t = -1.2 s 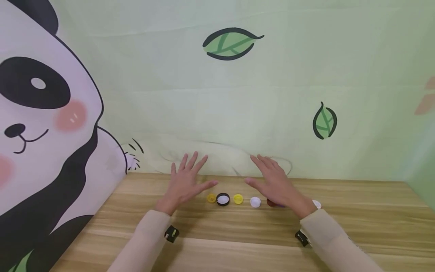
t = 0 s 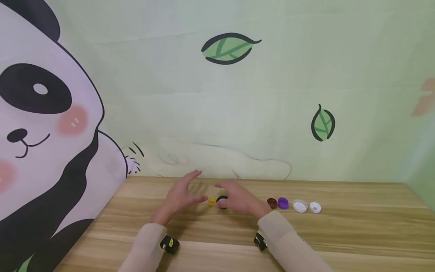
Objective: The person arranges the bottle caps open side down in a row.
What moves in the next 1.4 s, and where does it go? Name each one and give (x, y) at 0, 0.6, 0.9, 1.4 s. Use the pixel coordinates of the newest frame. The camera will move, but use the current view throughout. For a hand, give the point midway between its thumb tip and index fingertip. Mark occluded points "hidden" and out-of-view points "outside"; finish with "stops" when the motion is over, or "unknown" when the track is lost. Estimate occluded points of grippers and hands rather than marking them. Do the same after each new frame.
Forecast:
left hand: (203, 180) (206, 193) stops

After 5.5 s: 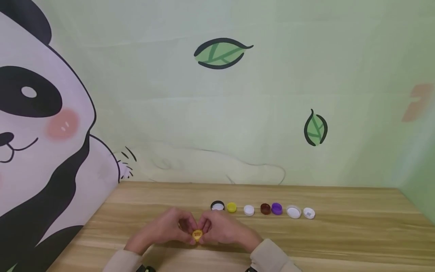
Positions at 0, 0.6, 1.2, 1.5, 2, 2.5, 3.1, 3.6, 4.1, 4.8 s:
left hand: (195, 229) (195, 232) (195, 233) (194, 233) (194, 233) (198, 220) (207, 200) (210, 200) stops
right hand: (199, 229) (199, 232) (199, 234) (199, 234) (198, 234) (201, 227) (214, 202) stops

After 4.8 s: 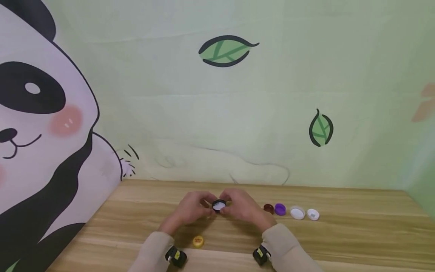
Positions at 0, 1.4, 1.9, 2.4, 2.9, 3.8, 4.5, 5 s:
large black bottle cap: (219, 206) (218, 205) (218, 204) (219, 203) (218, 205) (217, 218) (218, 233) (218, 238)
left hand: (214, 202) (213, 201) (212, 200) (212, 198) (215, 200) (214, 214) (214, 226) (214, 230)
right hand: (218, 201) (218, 201) (219, 199) (219, 196) (219, 197) (217, 213) (218, 227) (218, 231)

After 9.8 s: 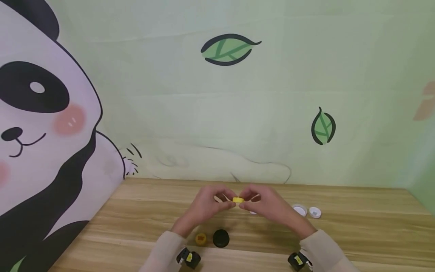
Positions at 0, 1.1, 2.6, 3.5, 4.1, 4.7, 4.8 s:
yellow bottle cap: (238, 200) (249, 214) (244, 234) (243, 241) stops
left hand: (232, 197) (243, 209) (236, 228) (238, 233) (237, 234) (240, 224) (240, 217)
right hand: (235, 196) (246, 205) (240, 228) (241, 234) (241, 235) (243, 223) (245, 216)

